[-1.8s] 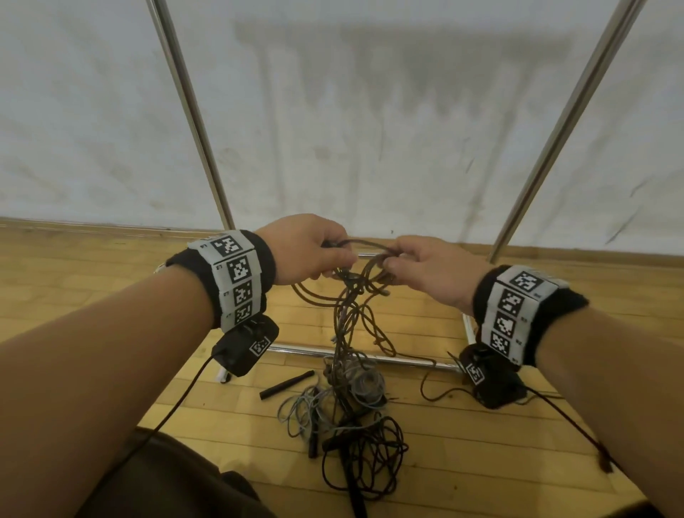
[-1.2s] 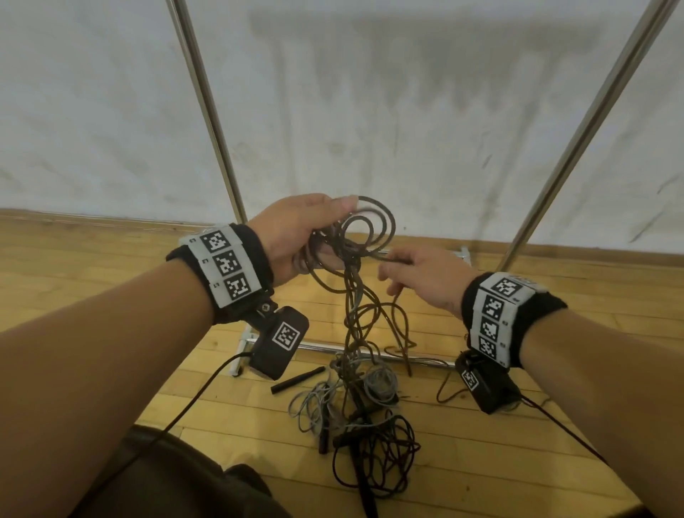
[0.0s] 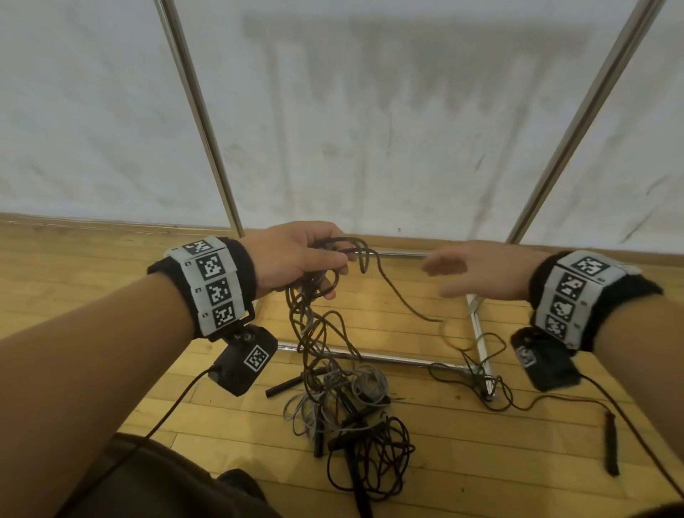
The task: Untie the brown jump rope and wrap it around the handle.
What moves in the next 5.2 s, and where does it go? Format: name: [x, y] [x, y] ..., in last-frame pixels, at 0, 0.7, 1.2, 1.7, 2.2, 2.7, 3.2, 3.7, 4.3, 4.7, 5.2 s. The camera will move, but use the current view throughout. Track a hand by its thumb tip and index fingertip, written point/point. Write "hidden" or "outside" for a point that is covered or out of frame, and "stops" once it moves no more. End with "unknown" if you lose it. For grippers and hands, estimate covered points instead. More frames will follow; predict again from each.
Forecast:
brown jump rope: [361, 256] [365, 245] [355, 240] [349, 245] [357, 218] [364, 235] [372, 245] [373, 233] [359, 227] [393, 204] [380, 229]
left hand: [340, 260]/[352, 259] [338, 288]/[360, 261] [337, 286]/[346, 220] [353, 258]/[344, 202] [322, 261]/[332, 196] [304, 273]/[333, 202] [356, 308]/[366, 209] [382, 264]/[362, 192] [347, 267]/[336, 174] [318, 295]/[325, 222] [364, 270]/[354, 260]
right hand: [430, 291]/[418, 269] [398, 217]/[393, 228] [382, 235]/[375, 239] [357, 236]/[349, 252] [419, 187]/[418, 218] [443, 209]/[453, 218] [392, 205]/[389, 218] [428, 211]/[405, 194] [378, 229]/[371, 246] [533, 58]/[505, 90] [411, 219]/[411, 247]

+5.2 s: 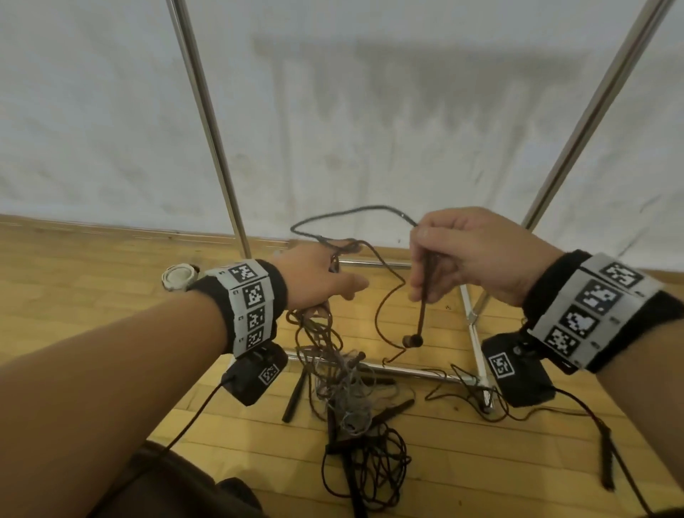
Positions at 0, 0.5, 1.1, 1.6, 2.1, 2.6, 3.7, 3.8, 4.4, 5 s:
brown jump rope: [385, 240] [378, 225] [366, 294] [353, 292] [402, 226] [354, 291] [365, 300] [372, 301] [384, 266] [381, 297]
left hand: [368, 279]/[357, 269] [338, 292]/[340, 269] [355, 306]/[354, 256] [347, 282]/[354, 252] [311, 275]/[306, 285] [365, 278]/[359, 291] [362, 287]/[372, 278] [364, 288]/[377, 281] [349, 280]/[364, 261] [368, 287]/[377, 288]
right hand: [415, 232]/[414, 258] [449, 223]/[460, 251] [359, 267]/[358, 280] [349, 281]/[354, 281] [580, 161]/[589, 174] [355, 278]/[352, 276] [354, 270]/[361, 272] [363, 269]/[372, 287] [402, 252]/[404, 271] [381, 264]/[386, 280]

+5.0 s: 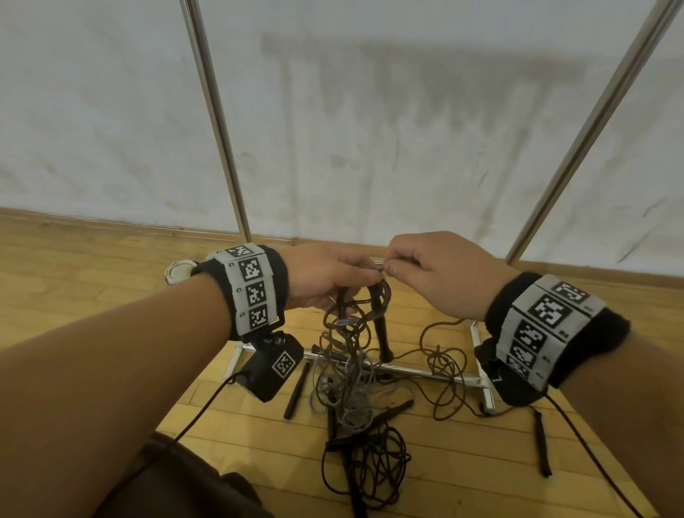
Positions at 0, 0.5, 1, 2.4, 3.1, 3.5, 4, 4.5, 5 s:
brown jump rope: [385, 294] [379, 255] [436, 237] [406, 236] [445, 271] [396, 252] [443, 280] [398, 242] [457, 282]
left hand: [372, 284]/[381, 285] [351, 271]/[349, 283] [464, 228]/[457, 238] [302, 176]/[300, 192] [446, 239]/[439, 250] [268, 189]/[266, 198] [448, 248]/[446, 261] [301, 185]/[305, 195] [457, 226]/[449, 242]
right hand: [386, 261]/[390, 277] [408, 224]/[399, 240] [457, 208]/[451, 231] [536, 297]/[555, 323] [450, 247]/[452, 272] [573, 324]/[595, 350] [455, 255]/[457, 280] [554, 316]/[575, 344] [485, 252]/[485, 275]

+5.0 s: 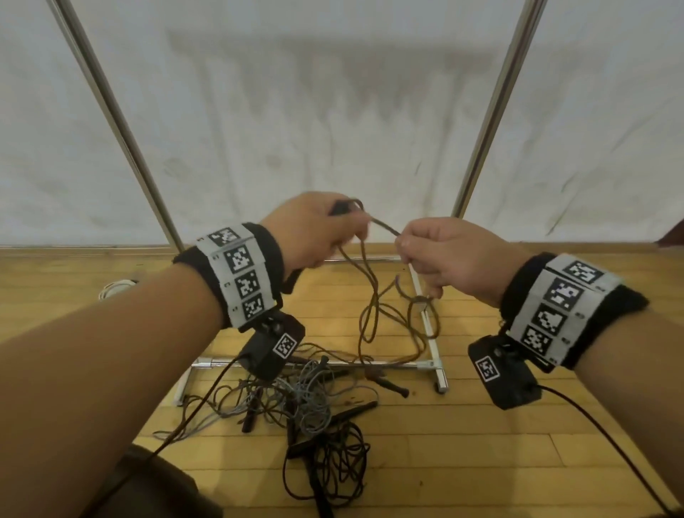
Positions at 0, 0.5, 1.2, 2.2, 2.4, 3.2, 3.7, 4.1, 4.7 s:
brown jump rope: [376, 272] [320, 242] [368, 284] [342, 262] [338, 260] [312, 214] [314, 210] [318, 260] [323, 290]
left hand: [369, 217]/[364, 234] [204, 167]/[212, 171] [372, 247]/[351, 253] [361, 258]/[359, 245] [349, 257]/[343, 248] [293, 173]/[294, 166] [302, 193]/[287, 182] [308, 279]/[300, 232] [309, 312]/[307, 282]
right hand: [399, 240]/[402, 263] [465, 306]/[476, 324] [382, 273]/[380, 283] [404, 186]/[394, 192] [403, 186]/[398, 188] [323, 231]/[315, 252] [345, 207]/[340, 232] [322, 244]/[320, 264] [315, 272]/[329, 276]

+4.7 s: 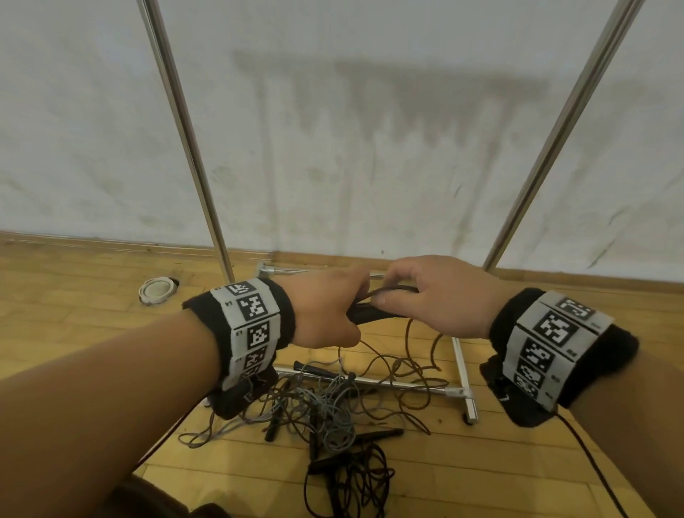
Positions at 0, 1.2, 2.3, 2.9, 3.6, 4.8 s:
brown jump rope: [374, 310] [379, 268] [388, 318] [367, 254] [433, 258] [377, 293]
left hand: [357, 330]/[358, 300] [384, 286]/[360, 282] [376, 323]/[375, 312] [356, 265]/[345, 261] [420, 278]/[405, 272] [351, 294]/[352, 294]
right hand: [371, 292]/[381, 296] [398, 285]/[400, 309] [398, 310]/[406, 320] [379, 313]/[390, 333] [415, 257]/[417, 276] [382, 354]/[388, 361]

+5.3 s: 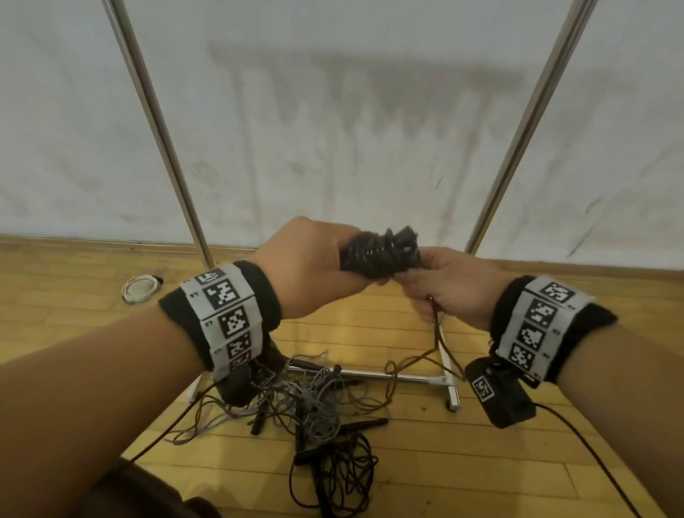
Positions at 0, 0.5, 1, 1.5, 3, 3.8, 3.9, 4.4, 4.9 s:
brown jump rope: [379, 254] [366, 323] [371, 329] [361, 236] [328, 231] [367, 293] [373, 329] [344, 237] [346, 285]
left hand: [376, 277]/[367, 266] [357, 324]/[357, 328] [348, 341]/[359, 325] [367, 240]/[374, 250] [343, 259]/[338, 246] [377, 317]/[383, 314] [383, 361]/[364, 354] [364, 254]/[363, 254] [348, 302]/[337, 306]
right hand: [390, 271]/[381, 287] [365, 333]/[371, 339] [364, 317]/[362, 297] [378, 230]/[359, 241] [356, 304]/[373, 327] [373, 313]/[377, 323] [376, 305]/[383, 308] [367, 288]/[372, 306] [349, 282]/[358, 287]

